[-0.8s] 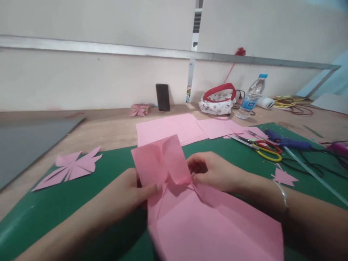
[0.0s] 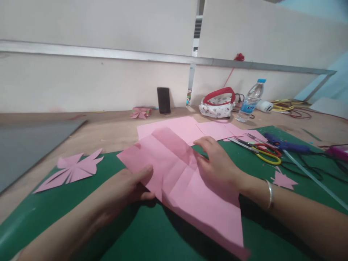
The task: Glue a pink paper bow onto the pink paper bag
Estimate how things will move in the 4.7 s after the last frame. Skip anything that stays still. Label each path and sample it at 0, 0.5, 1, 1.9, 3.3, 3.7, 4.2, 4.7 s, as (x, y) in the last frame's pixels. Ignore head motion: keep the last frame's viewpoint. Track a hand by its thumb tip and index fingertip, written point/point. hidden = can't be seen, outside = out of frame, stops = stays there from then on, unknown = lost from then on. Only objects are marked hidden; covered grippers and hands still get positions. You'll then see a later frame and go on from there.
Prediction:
folded pink paper bag: (184, 185) (185, 180) (191, 189) (165, 198) (159, 201) (160, 198) stops
black smartphone: (164, 100) (164, 100) (164, 100) (164, 100) (245, 118) (200, 152) (200, 162) (195, 162)
left hand: (159, 166)/(162, 179) (159, 166)/(148, 172) (178, 202)/(182, 201) (183, 202)/(177, 171) (187, 190)/(191, 171) (189, 147)/(203, 142) (187, 154)/(209, 162) (189, 158)/(204, 158)
right hand: (200, 159)/(191, 148) (196, 160)/(193, 147) (198, 166)/(192, 168) (184, 156)/(180, 151) (235, 131)/(240, 122) (201, 176)/(199, 138) (207, 146)/(200, 158) (211, 187)/(194, 154)

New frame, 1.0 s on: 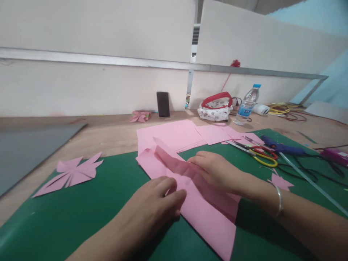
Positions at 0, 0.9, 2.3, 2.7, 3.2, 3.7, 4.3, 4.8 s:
folded pink paper bag: (189, 192) (164, 202) (158, 205) (159, 202) stops
black smartphone: (163, 104) (163, 104) (240, 122) (199, 156) (198, 165) (193, 165) (194, 165) (197, 166)
left hand: (176, 205)/(181, 204) (182, 205)/(176, 174) (185, 192)/(189, 173) (187, 151)/(201, 145) (185, 157)/(206, 165) (187, 161)/(202, 161) stops
right hand: (196, 169)/(191, 171) (182, 159)/(178, 155) (231, 134)/(236, 125) (198, 178)/(196, 142) (205, 150)/(198, 161) (209, 189)/(192, 157) (197, 174)/(193, 159) (196, 167)/(195, 164)

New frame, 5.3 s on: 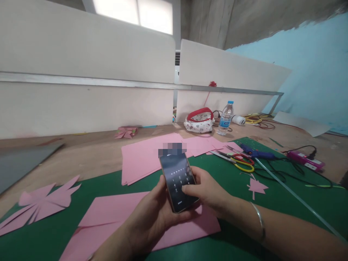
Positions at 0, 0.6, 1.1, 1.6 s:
right hand: (185, 192)/(180, 178) (197, 198)/(175, 172) (195, 198)/(176, 172) (191, 197)/(177, 173)

